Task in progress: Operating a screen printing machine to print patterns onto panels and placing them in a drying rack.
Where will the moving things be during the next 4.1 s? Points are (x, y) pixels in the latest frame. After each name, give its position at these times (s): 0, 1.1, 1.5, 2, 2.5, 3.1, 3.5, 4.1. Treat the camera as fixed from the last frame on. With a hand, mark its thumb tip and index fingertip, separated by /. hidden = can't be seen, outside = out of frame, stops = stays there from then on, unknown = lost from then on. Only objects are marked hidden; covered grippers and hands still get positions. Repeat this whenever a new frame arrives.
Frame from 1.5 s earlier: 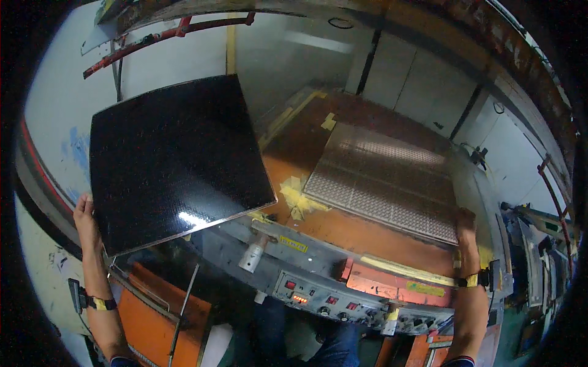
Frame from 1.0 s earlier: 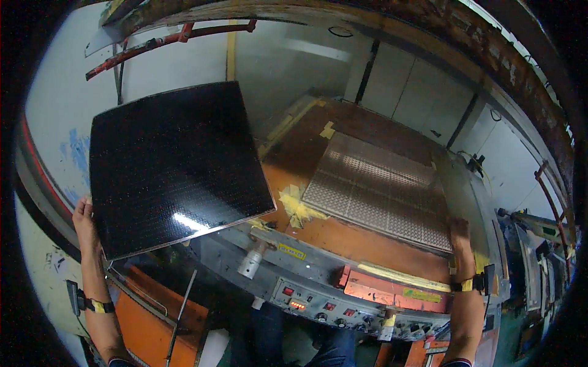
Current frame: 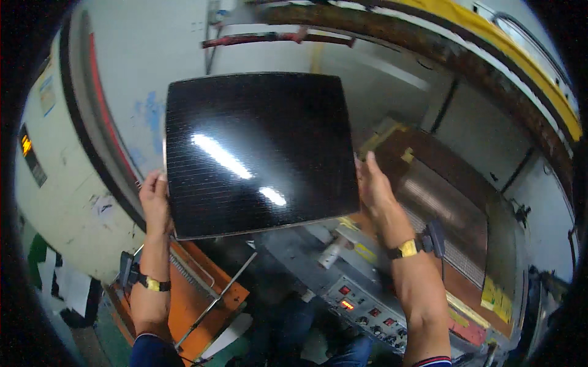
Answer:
glossy black printed panel: (261, 153) (109, 243) (107, 237) (110, 239) (113, 241) (115, 244) (119, 243) (132, 255)
left hand: (162, 174)/(167, 171) (92, 293)/(77, 280) (92, 293)/(77, 282) (98, 298)/(83, 288) (108, 299)/(93, 292) (108, 300)/(93, 293) (110, 300)/(93, 291) (64, 291)/(58, 280)
right hand: (369, 155)/(348, 156) (158, 238)/(147, 212) (156, 228)/(147, 209) (151, 236)/(151, 217) (152, 233)/(148, 218) (158, 239)/(151, 219) (167, 242)/(161, 221) (114, 197)/(105, 162)

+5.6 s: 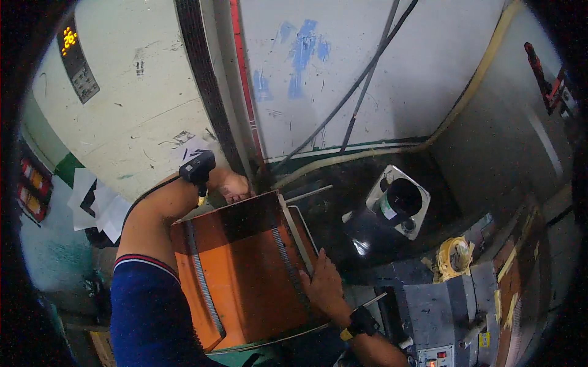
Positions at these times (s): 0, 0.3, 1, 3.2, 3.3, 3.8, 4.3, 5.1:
left hand: (238, 198)/(237, 199) (229, 203)/(229, 203) (220, 205)/(222, 204) unknown

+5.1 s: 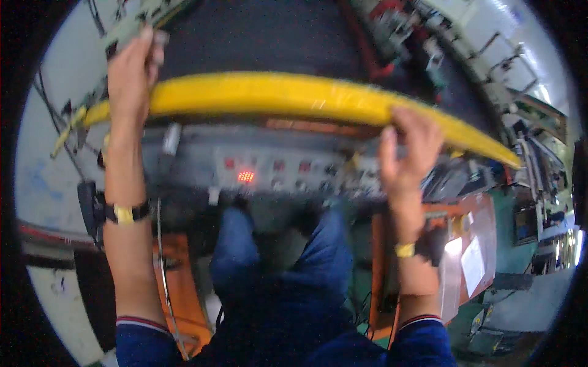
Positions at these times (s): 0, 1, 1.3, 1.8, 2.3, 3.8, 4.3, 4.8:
left hand: (149, 33)/(160, 44) (142, 32)/(156, 41) (139, 33)/(155, 40) (140, 34)/(158, 42) (134, 35)/(152, 42) (139, 35)/(156, 42) stops

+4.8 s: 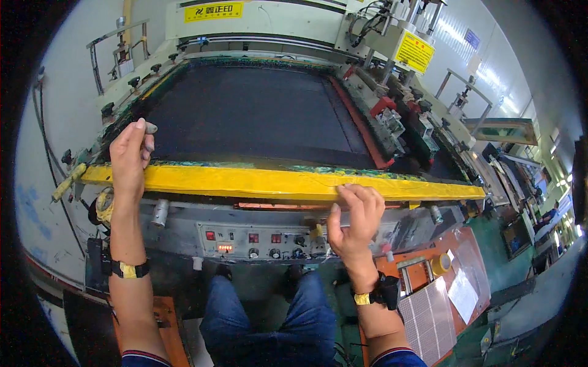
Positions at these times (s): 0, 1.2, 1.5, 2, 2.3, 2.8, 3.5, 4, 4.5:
left hand: (142, 121)/(153, 130) (142, 127)/(154, 136) (198, 200)/(199, 199) (201, 129)/(202, 132) (210, 129)/(212, 126) (204, 125)/(205, 127) (199, 142)/(200, 139) (189, 137)/(195, 140) (195, 127)/(198, 130)
right hand: (339, 208)/(344, 189) (342, 220)/(344, 201) (367, 216)/(369, 205) (348, 153)/(351, 159) (348, 152)/(349, 157) (350, 157)/(350, 154) (353, 167)/(349, 159) (351, 168)/(347, 163) (355, 170)/(349, 162)

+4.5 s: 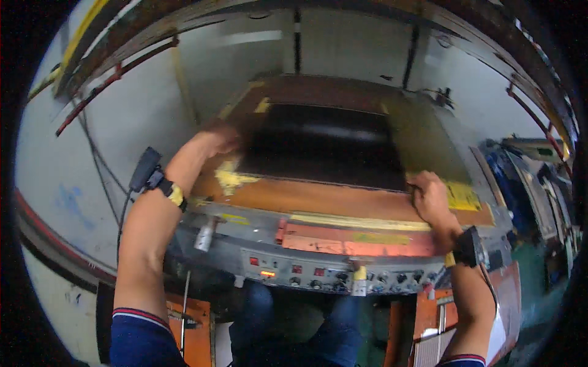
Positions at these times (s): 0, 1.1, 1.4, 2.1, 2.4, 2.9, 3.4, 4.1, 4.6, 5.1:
copper patterned panel, printed black: (324, 145) (324, 145) (324, 145) (322, 146) (319, 140) (305, 133) (324, 132) (327, 138) (331, 138) (325, 140)
left hand: (232, 130)/(235, 133) (233, 144)/(237, 148) (238, 146)/(239, 154) (238, 142)/(239, 146) (233, 136)/(234, 136) (217, 151)/(220, 150) (236, 147)/(238, 146) (244, 151)/(243, 153) (245, 153)/(247, 152) (242, 158)/(242, 155)
right hand: (419, 191)/(413, 181) (417, 188)/(411, 180) (416, 188)/(411, 181) (418, 188)/(411, 182) (414, 187)/(408, 181) (398, 156)/(394, 151) (413, 142)/(411, 142) (415, 144)/(415, 142) stops

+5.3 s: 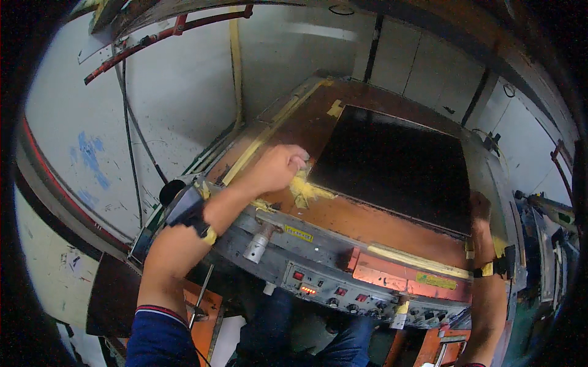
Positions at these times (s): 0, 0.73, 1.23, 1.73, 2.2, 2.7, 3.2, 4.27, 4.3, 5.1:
left hand: (299, 166)/(301, 160) (300, 182)/(306, 164) (295, 183)/(302, 165) (286, 181)/(297, 161) (258, 212)/(270, 199) unknown
right hand: (470, 197)/(472, 194) (473, 192)/(472, 194) (464, 193)/(461, 194) (474, 226)/(472, 220) (380, 337)/(379, 334) (380, 306)/(400, 296) (391, 303)/(371, 314) (389, 305)/(367, 313) (388, 304)/(365, 312) (393, 304)/(373, 313)

